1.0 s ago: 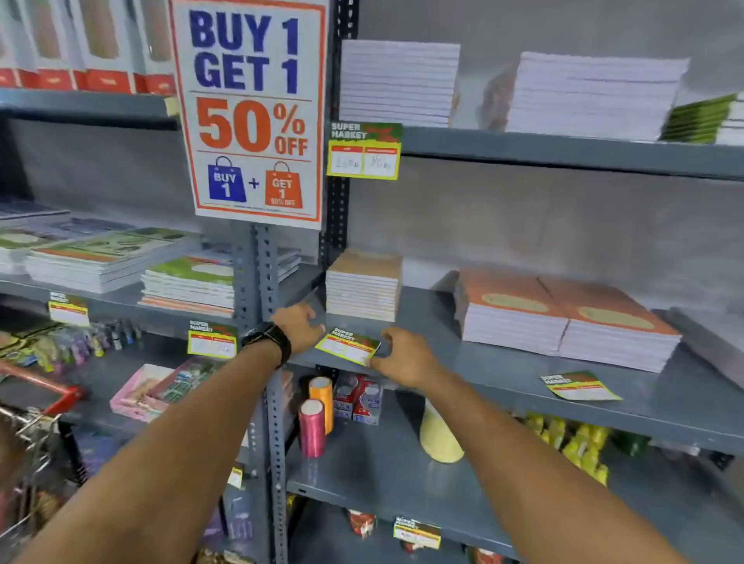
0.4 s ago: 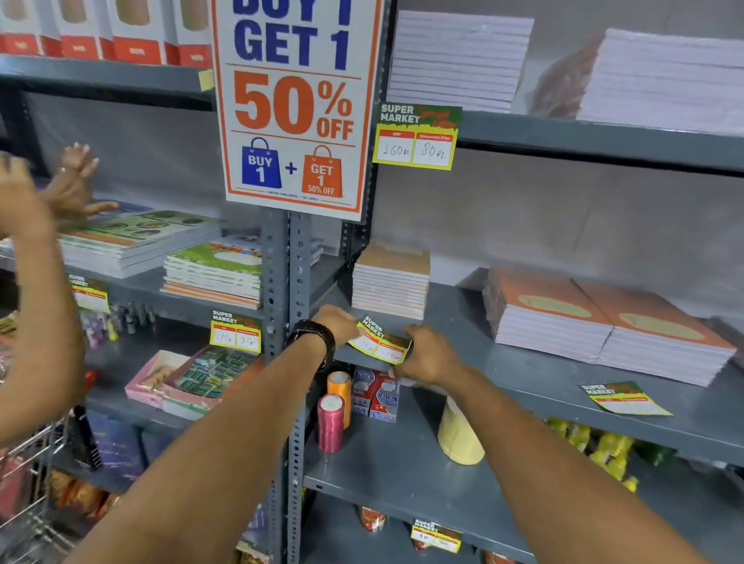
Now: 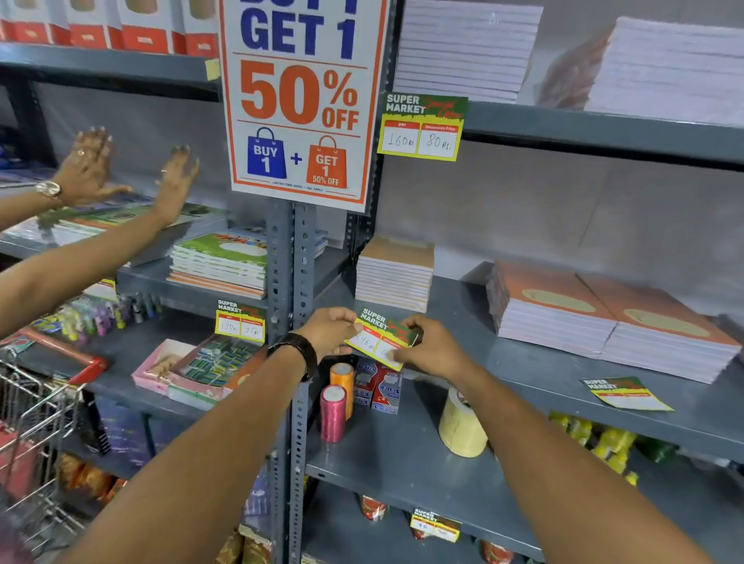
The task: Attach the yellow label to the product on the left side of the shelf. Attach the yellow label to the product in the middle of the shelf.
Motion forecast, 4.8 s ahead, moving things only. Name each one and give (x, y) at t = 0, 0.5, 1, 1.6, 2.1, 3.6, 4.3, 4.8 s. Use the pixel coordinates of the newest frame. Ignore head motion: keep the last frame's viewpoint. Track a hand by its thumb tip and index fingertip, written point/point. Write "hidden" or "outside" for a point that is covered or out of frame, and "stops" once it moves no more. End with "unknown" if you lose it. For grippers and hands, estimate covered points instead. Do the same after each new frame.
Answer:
yellow price label: (381, 340) (365, 361) (361, 359) (362, 359) (372, 363) (379, 362) stops
yellow price label: (628, 394) (628, 394) (628, 394) (628, 394) (628, 394) (632, 395) (642, 430) (636, 437)
left hand: (361, 325)/(359, 323) (349, 352)/(347, 352) (344, 354)/(341, 353) (345, 354)/(339, 349) (356, 386)/(361, 346) (607, 392)/(576, 367) (623, 417)/(614, 401) (622, 425)/(610, 415)
right hand: (391, 361)/(398, 333) (381, 352)/(381, 350) (381, 349)/(385, 350) (389, 354)/(385, 350) (391, 359)/(383, 344) (651, 397)/(650, 370) (654, 424)/(644, 412) (645, 430)/(650, 425)

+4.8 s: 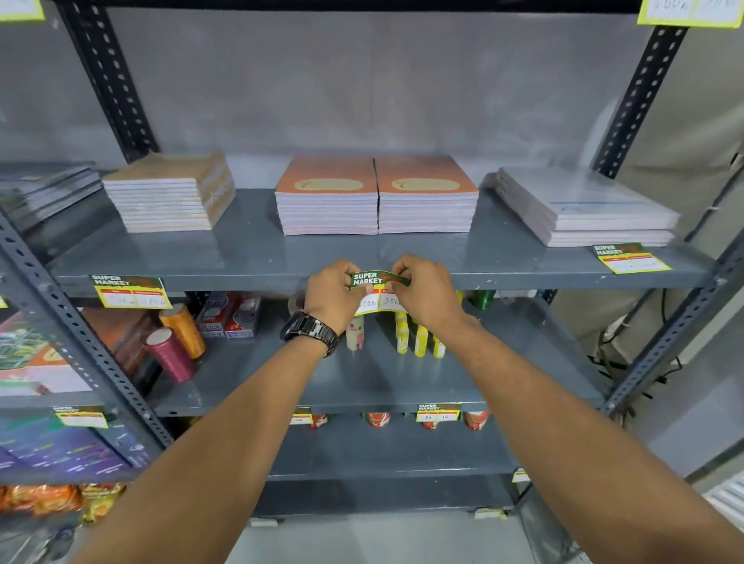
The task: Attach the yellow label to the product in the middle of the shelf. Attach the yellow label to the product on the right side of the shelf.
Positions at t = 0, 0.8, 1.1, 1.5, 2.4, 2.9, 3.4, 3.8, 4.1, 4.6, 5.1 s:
yellow price label: (630, 258) (630, 258) (630, 258) (630, 258) (630, 258) (628, 258) (648, 262) (643, 290) (637, 294) stops
left hand: (371, 286)/(362, 281) (361, 287)/(343, 272) (357, 286)/(341, 273) (357, 287)/(347, 277) (591, 259)/(584, 252) (610, 256)/(603, 242) (621, 252)/(630, 243) (629, 279)/(624, 272) (624, 283)/(622, 278) (622, 282)/(621, 279) (625, 279)/(609, 267)
right hand: (390, 285)/(393, 279) (406, 289)/(396, 274) (405, 329)/(379, 292) (399, 330)/(380, 290) (666, 266)/(681, 245) (642, 261)/(644, 243) (654, 257)/(657, 244) (649, 279)/(647, 274) (645, 281)/(647, 279) (649, 281)/(648, 278) (644, 279)/(665, 273)

